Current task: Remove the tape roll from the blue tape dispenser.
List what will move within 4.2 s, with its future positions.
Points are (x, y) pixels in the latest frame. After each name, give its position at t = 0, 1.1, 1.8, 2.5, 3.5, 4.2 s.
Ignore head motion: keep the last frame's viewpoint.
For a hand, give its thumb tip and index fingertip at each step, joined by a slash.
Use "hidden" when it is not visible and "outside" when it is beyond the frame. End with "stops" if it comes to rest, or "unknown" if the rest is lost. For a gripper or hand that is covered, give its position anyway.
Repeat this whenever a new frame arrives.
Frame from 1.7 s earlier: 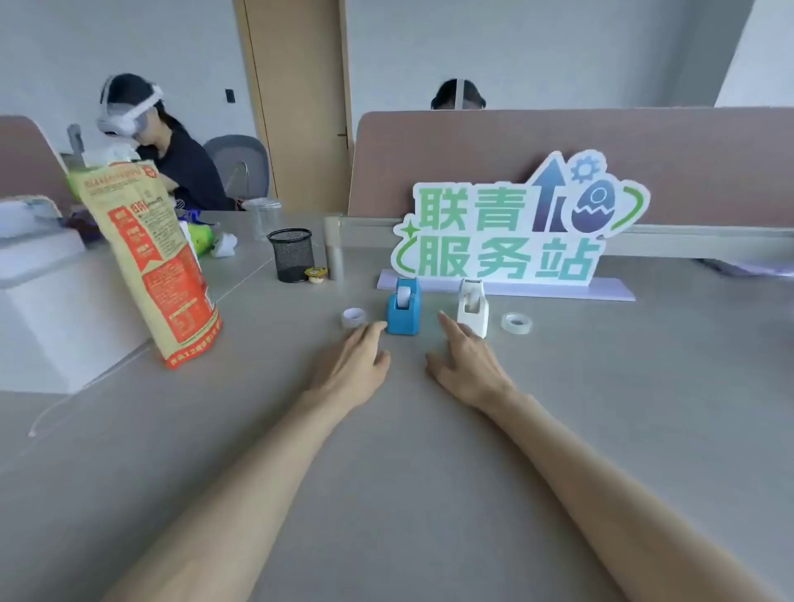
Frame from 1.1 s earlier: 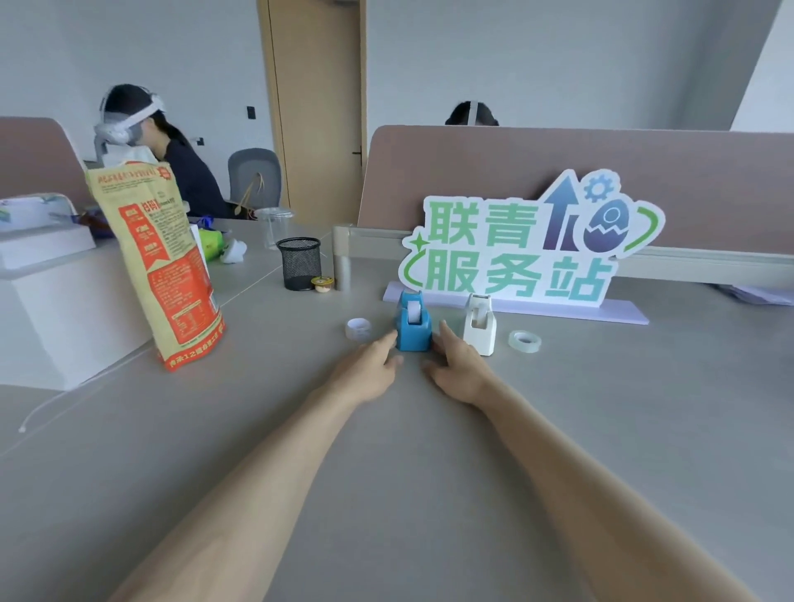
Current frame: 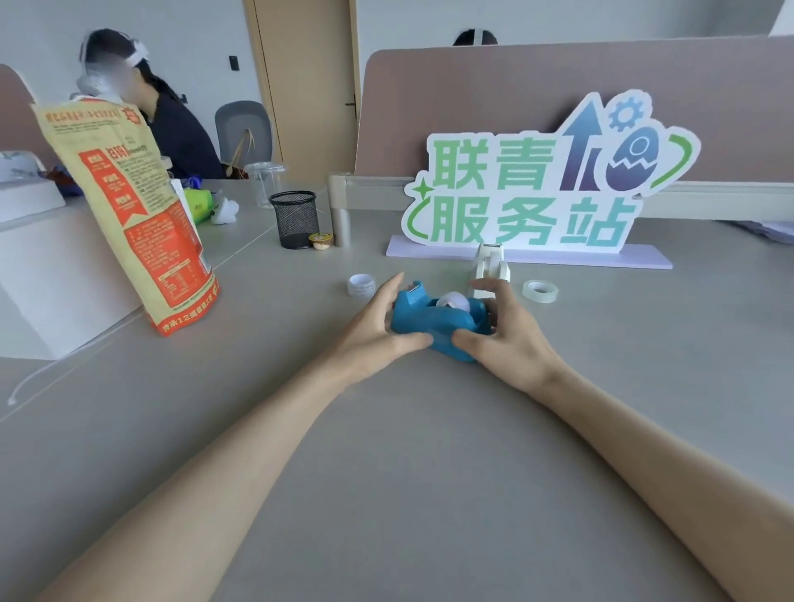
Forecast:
blue tape dispenser: (437, 324) (441, 333) (444, 332) (443, 332) (445, 310) (445, 302)
thin pale lilac tape roll: (453, 302) (460, 306) (467, 306) (462, 309) (488, 343) (480, 346)
small white plastic spindle: hidden hidden hidden hidden (487, 343) (473, 353)
left hand: (430, 338)/(405, 278) (436, 350)/(421, 304) (442, 350)/(424, 302) (435, 349)/(421, 304) (426, 329)/(408, 279) (472, 372)/(464, 341)
right hand: (454, 334)/(466, 286) (469, 311)/(447, 308) (486, 310)/(465, 301) (503, 317)/(453, 306) (503, 335)/(481, 320) (486, 344)/(491, 332)

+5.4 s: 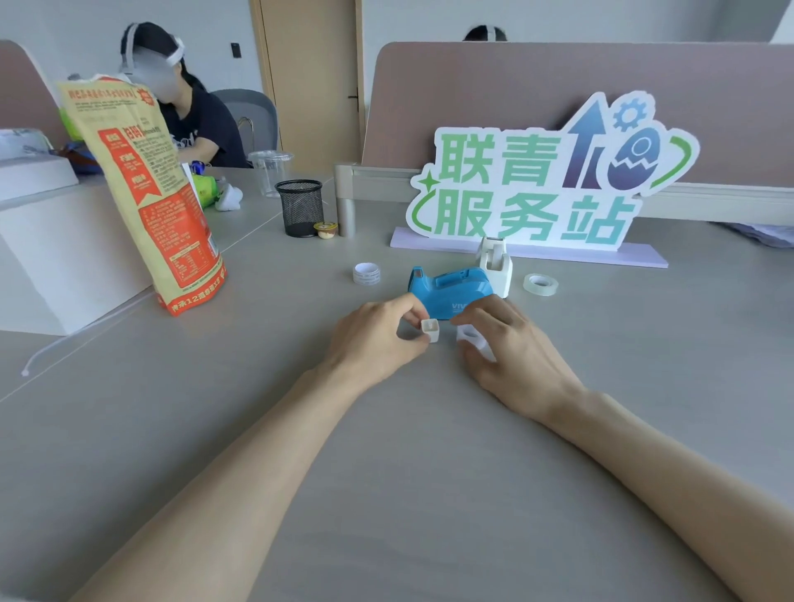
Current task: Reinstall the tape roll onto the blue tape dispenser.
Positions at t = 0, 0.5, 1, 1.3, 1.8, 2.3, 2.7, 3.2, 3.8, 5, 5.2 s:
clear tape roll with printed core: (366, 273) (371, 274) (378, 289) (394, 300) (458, 292) (464, 300) (469, 309) (478, 317) (478, 316) (467, 300) (469, 277)
small white plastic spindle: (429, 330) (427, 328) (430, 331) (434, 327) (473, 306) (472, 307) (473, 312) (479, 317) (478, 308) hidden hidden
left hand: (428, 332)/(423, 321) (363, 294)/(375, 271) (372, 295)/(371, 286) (393, 302)/(382, 303) (454, 299)/(458, 301) (454, 307)/(468, 304) (454, 301)/(472, 309) (459, 334)/(470, 299) (461, 319)/(457, 320) (432, 295)/(435, 301) (432, 277)/(432, 281)
right hand: (472, 346)/(456, 323) (447, 339)/(424, 316) (439, 337)/(426, 329) (441, 335)/(436, 326) (478, 324)/(486, 320) (475, 319)/(480, 321) (479, 308)/(487, 297) (483, 309)/(489, 300) (509, 331)/(480, 307) (475, 312)/(476, 298) (479, 286)/(473, 269)

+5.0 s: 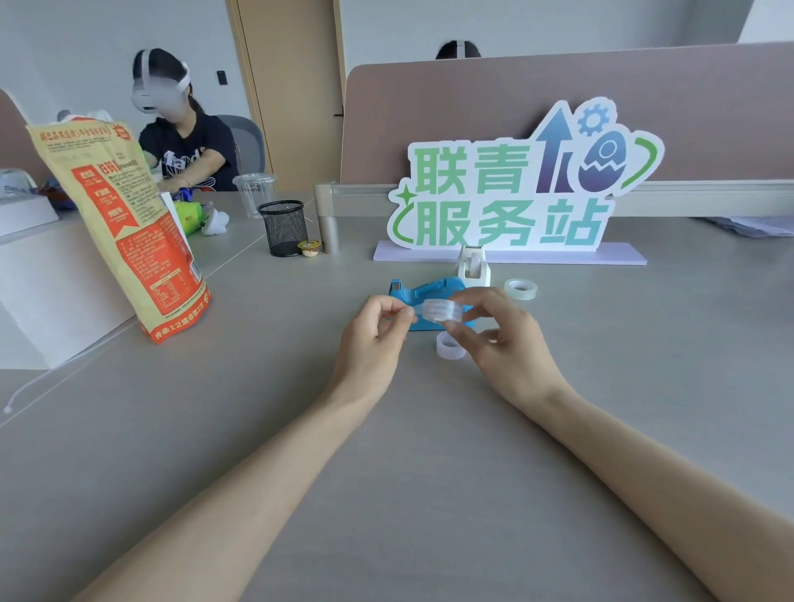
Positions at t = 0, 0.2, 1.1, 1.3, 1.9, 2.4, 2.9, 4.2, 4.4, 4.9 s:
blue tape dispenser: (426, 298) (426, 298) (426, 298) (426, 298) (426, 298) (426, 298) (424, 302) (411, 302) stops
clear tape roll with printed core: (440, 310) (442, 288) (446, 279) (445, 281) stops
left hand: (407, 307)/(410, 313) (407, 289)/(406, 294) (413, 280)/(416, 282) (410, 281)/(414, 282) (410, 285)/(416, 285) (412, 284)/(416, 286) (410, 282)/(415, 284) (351, 278)/(358, 281) (352, 275)/(358, 280) (357, 280)/(346, 276)
right hand: (450, 321)/(450, 308) (452, 295)/(446, 279) (468, 279)/(453, 265) (463, 280)/(450, 267) (458, 285)/(442, 275) (452, 294)/(441, 281) (450, 297)/(439, 278) (447, 298)/(441, 269) stops

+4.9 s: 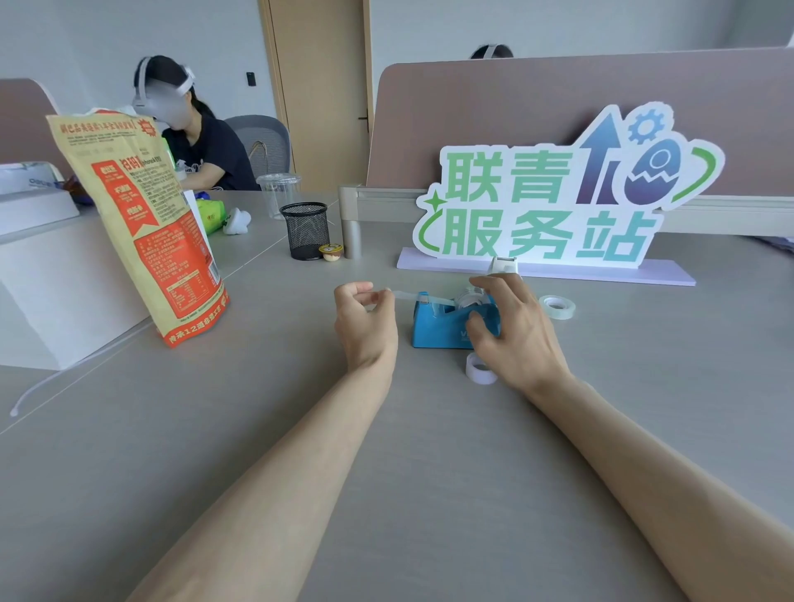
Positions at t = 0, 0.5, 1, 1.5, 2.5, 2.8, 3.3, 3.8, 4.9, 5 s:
blue tape dispenser: (448, 326) (448, 326) (448, 327) (448, 327) (452, 327) (456, 326) (437, 322) (438, 319) (443, 288) (444, 287)
clear tape roll with printed core: (473, 299) (473, 300) (472, 299) (472, 299) (475, 298) (475, 297) (444, 298) (441, 298) (443, 268) (445, 268)
left hand: (382, 290)/(370, 286) (400, 307)/(385, 294) (399, 309)/(398, 306) (388, 310)/(385, 302) (389, 320)/(405, 323) (427, 336)/(405, 343) (411, 323)/(401, 326) (447, 353)/(418, 319) (439, 309)/(420, 288) (442, 310)/(436, 301)
right hand: (480, 315)/(475, 285) (481, 315)/(474, 287) (482, 317)/(474, 287) (480, 315)/(473, 287) (488, 302)/(486, 276) (506, 294)/(495, 282) (492, 320)/(477, 299) (459, 331)/(463, 315) (481, 316)/(479, 297) (478, 319)/(477, 298)

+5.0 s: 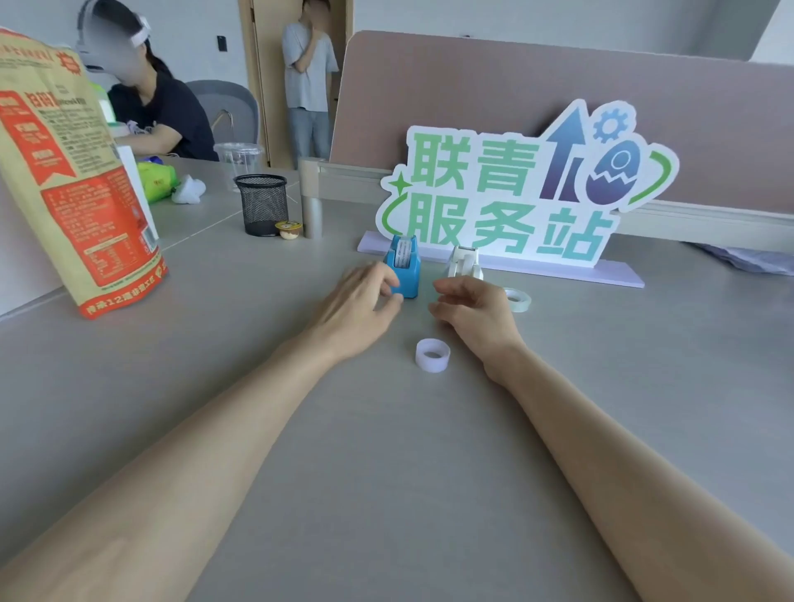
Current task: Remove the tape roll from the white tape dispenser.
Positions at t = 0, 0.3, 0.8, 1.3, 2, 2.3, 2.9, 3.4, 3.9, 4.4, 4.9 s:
white tape dispenser: (465, 263) (465, 263) (465, 263) (459, 271) (465, 326) (476, 365) (474, 357) (470, 364) (476, 365) (468, 345) (475, 346)
thin pale lilac tape roll: (432, 355) (433, 353) (359, 287) (361, 271) stops
thin white tape roll: hidden hidden hidden hidden (489, 312) (502, 337) (493, 329) (500, 338) (507, 333) (517, 317) (495, 341)
left hand: (397, 295)/(393, 285) (445, 368)/(435, 330) (360, 293)/(353, 300) (355, 284)/(343, 273) (381, 343)/(391, 342) (418, 347)/(417, 288) (456, 368)/(443, 336) (445, 361)/(443, 328) (444, 360)/(444, 326) (436, 344)/(420, 305) (473, 406)/(467, 383)
right hand: (434, 306)/(434, 284) (435, 319)/(431, 295) (435, 314)/(426, 303) (453, 297)/(449, 281) (467, 342)/(482, 281) (506, 390)/(490, 334) (499, 374)/(497, 309) (495, 330)/(492, 310) (518, 325)/(498, 325) (522, 322)/(513, 303) (500, 348)/(492, 336)

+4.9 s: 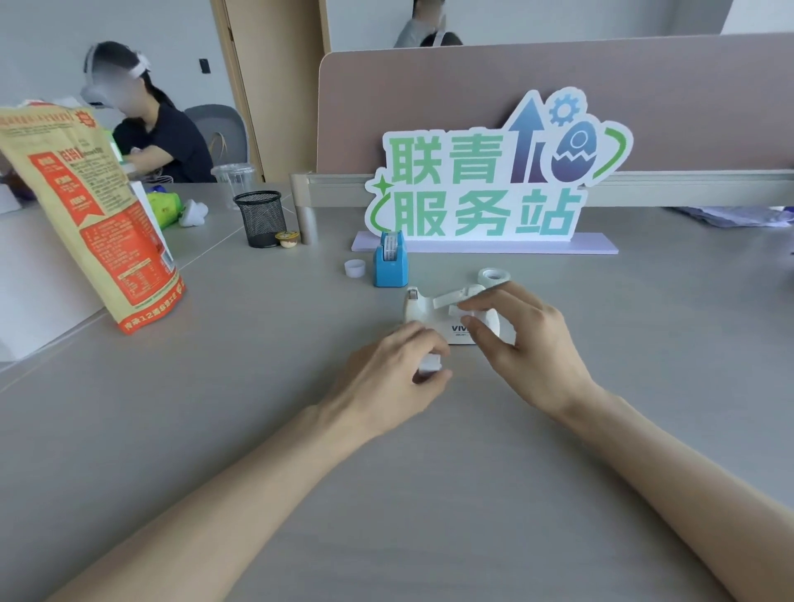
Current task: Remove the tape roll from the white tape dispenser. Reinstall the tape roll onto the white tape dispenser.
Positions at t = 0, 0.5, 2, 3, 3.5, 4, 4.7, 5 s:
white plastic spindle hub: (429, 364) (423, 334) (442, 314) (434, 312) (434, 312) (434, 311) (431, 316) (431, 317)
thin white tape roll: (462, 310) (457, 357) stops
greenish clear tape roll: (494, 278) (494, 278) (458, 298) (443, 305) (443, 306) (442, 304) (438, 313) (437, 314)
left hand: (453, 367)/(448, 350) (431, 339)/(436, 324) (445, 322)/(443, 306) (438, 319)/(427, 311) (437, 318)/(424, 311) (435, 316)/(423, 310) (437, 324)/(424, 320) (440, 324)/(425, 321)
right hand: (470, 317)/(463, 307) (502, 308)/(485, 301) (474, 301)/(448, 317) (451, 315)/(434, 326) (450, 317)/(437, 326) (448, 319)/(437, 327) stops

